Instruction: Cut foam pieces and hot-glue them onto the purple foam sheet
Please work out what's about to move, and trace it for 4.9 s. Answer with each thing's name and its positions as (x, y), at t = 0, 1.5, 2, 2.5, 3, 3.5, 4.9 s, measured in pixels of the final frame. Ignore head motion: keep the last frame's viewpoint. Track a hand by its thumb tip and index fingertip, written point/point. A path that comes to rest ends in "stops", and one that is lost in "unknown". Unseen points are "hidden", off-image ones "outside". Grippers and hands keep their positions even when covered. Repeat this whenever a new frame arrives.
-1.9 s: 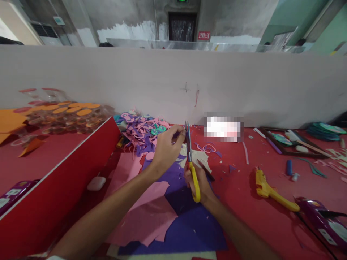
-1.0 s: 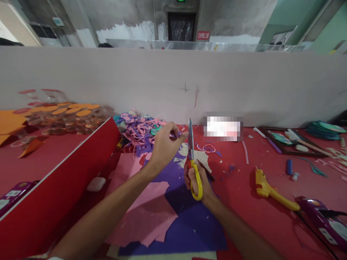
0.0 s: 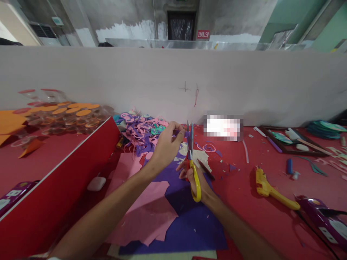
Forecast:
small purple foam piece: (187, 134) (187, 135) (187, 135) (187, 134) (181, 129) (179, 129) (192, 138)
left hand: (184, 131)/(183, 134) (182, 132)/(182, 135) (182, 132)/(182, 135) (182, 132)/(182, 135) (182, 129)/(181, 134) (183, 132)/(183, 131) (188, 138)/(189, 139)
right hand: (188, 168)/(179, 171) (187, 168)/(182, 172) (185, 166)/(182, 173) (184, 168)/(183, 174) (185, 167)/(186, 176) (189, 167)/(188, 175) (192, 166)/(188, 171)

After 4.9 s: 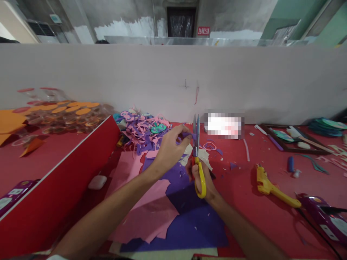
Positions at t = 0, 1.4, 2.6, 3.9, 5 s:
small purple foam piece: (192, 136) (189, 132) (185, 127) (182, 127) (170, 120)
left hand: (188, 136)/(190, 138) (186, 133)/(185, 139) (183, 130)/(184, 135) (179, 126)/(180, 131) (176, 121)/(176, 124)

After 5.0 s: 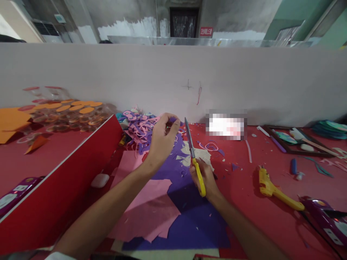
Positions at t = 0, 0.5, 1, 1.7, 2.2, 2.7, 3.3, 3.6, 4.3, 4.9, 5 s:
small purple foam piece: (173, 120) (179, 125) (186, 124) (192, 135) (193, 135) (192, 133) (190, 132) (187, 130) (183, 130) (182, 126) (182, 126)
left hand: (179, 121)/(179, 124) (182, 127)/(177, 132) (186, 127)/(184, 125) (190, 134)/(190, 136) (191, 136)/(191, 138) (190, 134)/(189, 137) (187, 132)/(187, 135) (186, 130)/(186, 133) (187, 131)/(188, 132) (185, 129)/(185, 132) (185, 129)/(185, 131)
right hand: (188, 165)/(193, 173) (193, 166)/(190, 172) (195, 166)/(187, 169) (193, 167)/(188, 169) (193, 166)/(189, 170) (193, 167)/(190, 171) (190, 166)/(191, 173) (188, 166)/(191, 173) stops

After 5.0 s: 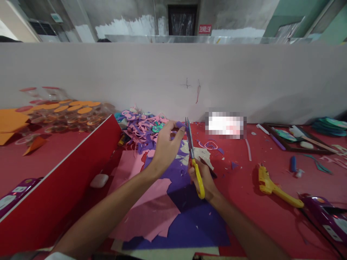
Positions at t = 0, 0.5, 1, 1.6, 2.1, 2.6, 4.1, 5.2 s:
yellow-handled scissors: (193, 158) (193, 158) (193, 157) (194, 158) (192, 159) (192, 159) (193, 159) (199, 154)
small purple foam piece: (180, 125) (180, 123) (181, 120) (184, 121) (186, 127) (187, 129) (186, 127) (184, 126)
right hand: (186, 166)/(190, 172) (185, 167)/(189, 173) (187, 166)/(191, 173) (191, 164)/(186, 167) (186, 168)/(187, 172) (187, 168)/(189, 173) (187, 166)/(191, 173) (195, 161)/(191, 168)

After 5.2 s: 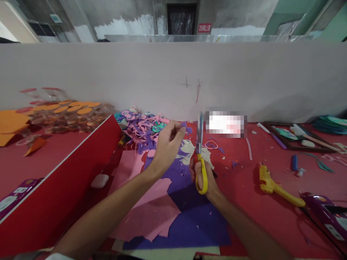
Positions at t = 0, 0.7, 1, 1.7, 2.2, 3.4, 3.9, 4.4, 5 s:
yellow-handled scissors: (200, 154) (194, 158) (193, 159) (193, 159) (194, 159) (197, 155) (198, 155) (196, 156) (192, 158)
left hand: (184, 129)/(180, 136) (181, 127)/(179, 135) (184, 129)/(180, 137) (184, 131)/(183, 137) (186, 131)/(183, 138) (186, 130)/(183, 131) (185, 129)/(188, 128) (186, 126)/(186, 125) (185, 128)/(184, 131)
right hand: (196, 161)/(192, 168) (192, 168)/(186, 171) (192, 170)/(187, 175) (192, 170)/(188, 174) (192, 170)/(189, 173) (194, 163)/(191, 171) (196, 162)/(191, 172) (192, 164)/(189, 171) (184, 168)/(187, 170)

